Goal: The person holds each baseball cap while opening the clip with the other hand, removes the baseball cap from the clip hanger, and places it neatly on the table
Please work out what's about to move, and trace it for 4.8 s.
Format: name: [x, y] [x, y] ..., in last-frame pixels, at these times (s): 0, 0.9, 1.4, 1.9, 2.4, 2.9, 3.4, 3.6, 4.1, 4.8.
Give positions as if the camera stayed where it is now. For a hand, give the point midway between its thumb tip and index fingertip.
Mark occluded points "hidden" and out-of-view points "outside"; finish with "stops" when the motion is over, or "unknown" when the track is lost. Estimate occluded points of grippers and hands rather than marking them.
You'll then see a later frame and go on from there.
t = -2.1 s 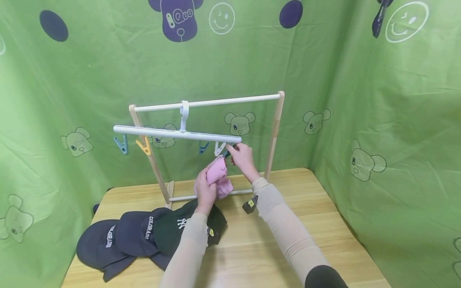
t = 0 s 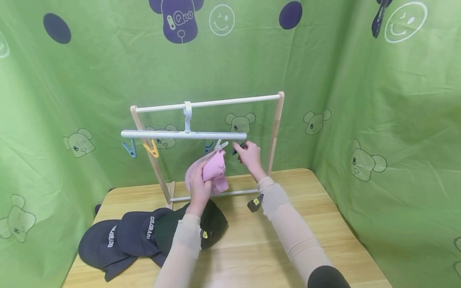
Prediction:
pink baseball cap: [208, 172] [209, 180] [211, 186] [213, 192] [215, 198] [216, 203] [218, 208] [218, 210] [220, 213] [221, 214]
left hand: [219, 171] [219, 175] [221, 180] [226, 184] [230, 188] [232, 193] [236, 199] [236, 200] [240, 201] [243, 202]

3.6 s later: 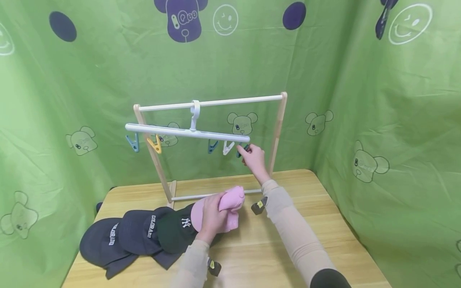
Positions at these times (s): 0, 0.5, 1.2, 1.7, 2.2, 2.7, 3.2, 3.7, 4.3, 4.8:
pink baseball cap: [219, 210] [221, 213] [222, 214] [223, 215] [224, 216] stops
left hand: [237, 199] [241, 201] [244, 202] [245, 204] [247, 205] [249, 208] [251, 210] [253, 213] [253, 217] [254, 218]
right hand: [251, 150] [252, 149] [252, 149] [253, 149] [254, 148] [255, 149] [257, 154] [260, 164] [264, 177] [266, 185]

